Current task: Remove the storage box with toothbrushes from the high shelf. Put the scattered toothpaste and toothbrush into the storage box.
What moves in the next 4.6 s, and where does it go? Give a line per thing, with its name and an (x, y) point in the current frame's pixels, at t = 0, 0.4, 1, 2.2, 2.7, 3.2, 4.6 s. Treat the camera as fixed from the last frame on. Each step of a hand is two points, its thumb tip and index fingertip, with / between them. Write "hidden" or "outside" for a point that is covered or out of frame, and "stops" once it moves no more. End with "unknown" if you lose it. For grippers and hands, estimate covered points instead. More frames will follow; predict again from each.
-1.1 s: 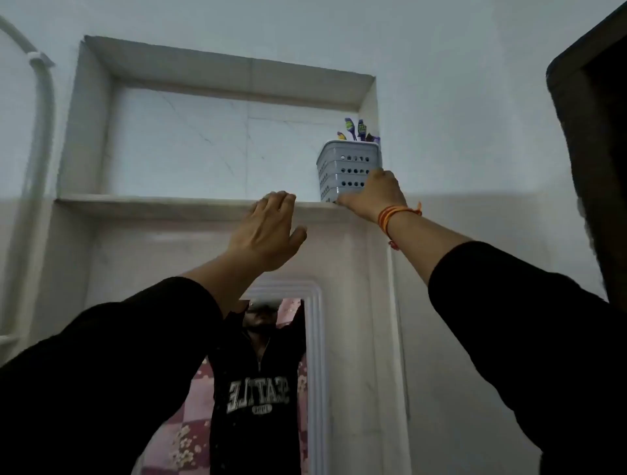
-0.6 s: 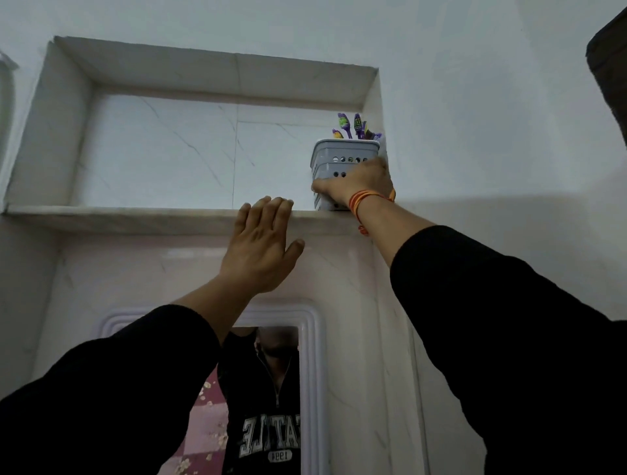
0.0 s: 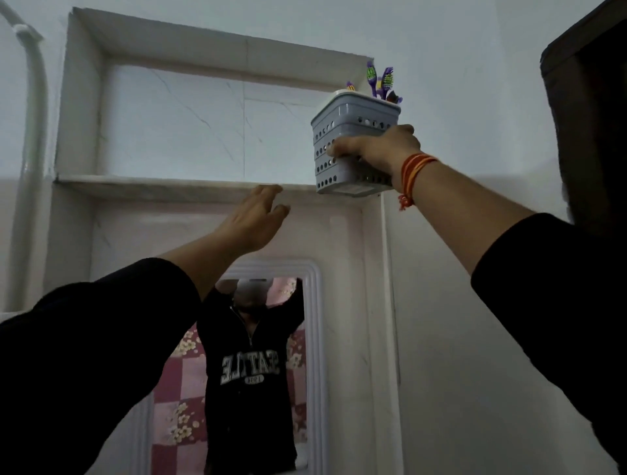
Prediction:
grey perforated toothbrush box: (353, 143) (332, 325) outside outside outside outside outside
left hand: (287, 204)/(278, 185) (250, 356)/(253, 344) outside outside outside outside outside
right hand: (330, 146)/(384, 136) (301, 339)/(368, 313) outside outside outside outside outside

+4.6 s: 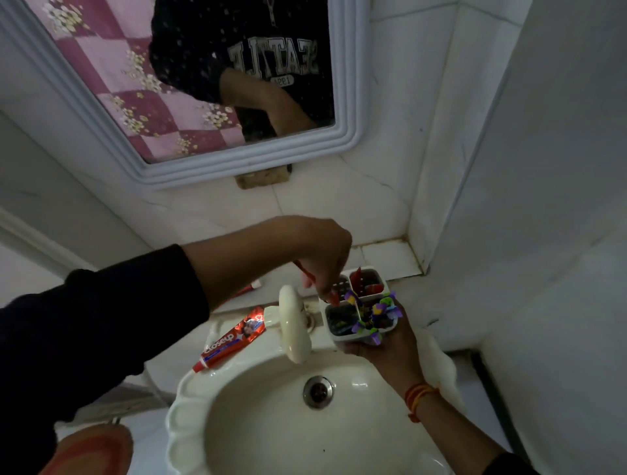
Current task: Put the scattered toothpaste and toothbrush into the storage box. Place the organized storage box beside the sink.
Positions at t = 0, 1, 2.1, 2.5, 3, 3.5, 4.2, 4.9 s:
large red Closeup toothpaste tube: (231, 340) (225, 319) (339, 320) stops
slim red toothpaste tube: (315, 280) (347, 325) hidden hidden hidden hidden hidden hidden
red toothpaste tube with white cap: (245, 289) (245, 289) (245, 289) (222, 290) (269, 270) (330, 292) stops
left hand: (330, 295)/(325, 281) (232, 348)/(218, 342) (330, 283)/(326, 280) (249, 295)/(246, 277) (296, 272)/(288, 247) (316, 250)/(314, 251) (243, 261)/(241, 260) (351, 259)/(340, 257)
right hand: (360, 323)/(368, 298) (341, 349)/(366, 318) (346, 349)/(372, 315) (352, 357)/(367, 314) (347, 354)/(363, 313) (345, 352)/(367, 317) (356, 342)/(363, 309) (347, 351)/(368, 308)

